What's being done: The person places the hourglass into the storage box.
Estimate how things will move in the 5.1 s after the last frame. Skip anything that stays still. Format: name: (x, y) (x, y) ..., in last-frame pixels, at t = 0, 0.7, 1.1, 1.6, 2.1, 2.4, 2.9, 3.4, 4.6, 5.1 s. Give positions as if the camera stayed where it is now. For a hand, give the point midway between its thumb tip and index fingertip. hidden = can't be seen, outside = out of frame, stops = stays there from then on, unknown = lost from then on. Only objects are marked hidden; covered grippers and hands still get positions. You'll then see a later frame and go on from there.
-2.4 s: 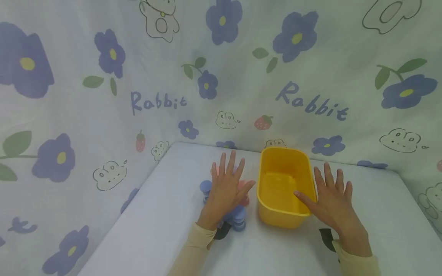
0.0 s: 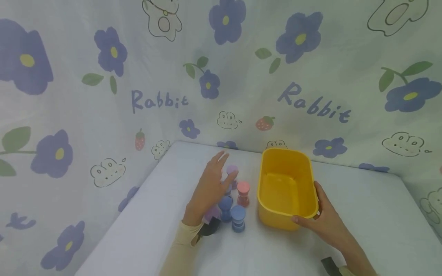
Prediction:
blue hourglass: (207, 192) (207, 192) (207, 192) (209, 193) (210, 193) (209, 193) (205, 187) (207, 178) (236, 157) (249, 152)
left hand: (224, 164) (199, 176) (196, 184) (197, 189) (199, 190) (198, 188) (195, 181) (196, 173) (226, 150) (240, 143)

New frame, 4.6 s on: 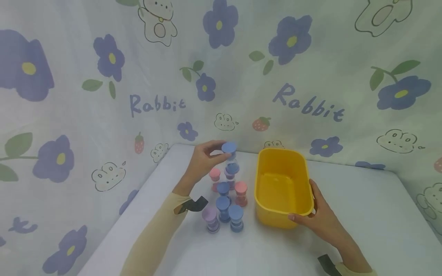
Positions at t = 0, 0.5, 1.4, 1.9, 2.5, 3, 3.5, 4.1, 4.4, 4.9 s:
blue hourglass: (231, 157) (243, 152) (263, 151) (270, 155) (271, 163) (270, 168) (269, 168) (270, 170) stops
left hand: (222, 150) (235, 143) (257, 143) (264, 149) (267, 157) (267, 163) (267, 165) (266, 169) stops

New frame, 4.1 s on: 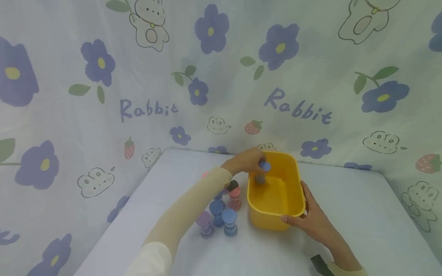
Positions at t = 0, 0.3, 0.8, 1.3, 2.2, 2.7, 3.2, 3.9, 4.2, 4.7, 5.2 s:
left hand: (258, 171) (259, 170) (258, 172) (257, 173) (257, 171) (258, 160) (232, 151) (196, 161) (194, 162) (193, 167) (196, 173)

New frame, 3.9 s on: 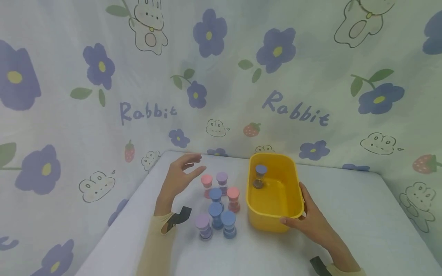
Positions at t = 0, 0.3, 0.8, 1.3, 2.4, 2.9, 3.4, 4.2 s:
pink hourglass: (208, 186) (208, 186) (208, 186) (208, 186) (205, 185) (204, 185) (204, 183) (203, 175)
left hand: (195, 163) (193, 164) (192, 169) (195, 175) (198, 180) (200, 180) (199, 177) (195, 169)

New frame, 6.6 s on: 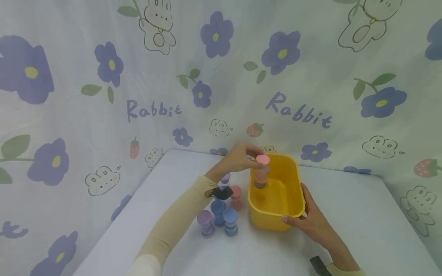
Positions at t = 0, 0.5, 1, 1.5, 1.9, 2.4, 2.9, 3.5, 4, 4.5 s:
pink hourglass: (262, 169) (261, 175) (261, 180) (261, 182) (261, 183) stops
left hand: (259, 162) (259, 170) (259, 175) (257, 180) (255, 180) (256, 181) (256, 183) (257, 186) (256, 182) (250, 167)

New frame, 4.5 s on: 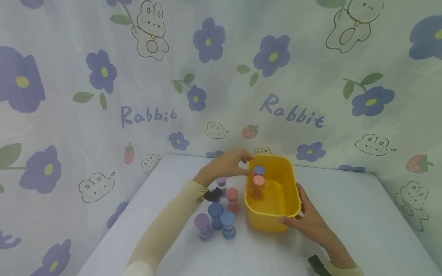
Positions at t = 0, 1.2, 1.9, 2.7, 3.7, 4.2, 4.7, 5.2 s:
blue hourglass: (217, 199) (217, 199) (217, 199) (215, 197) (209, 189) (206, 183) (206, 179) (210, 173)
left hand: (245, 168) (202, 177) (204, 188) (208, 196) (201, 185) (197, 178) (198, 173) (202, 168)

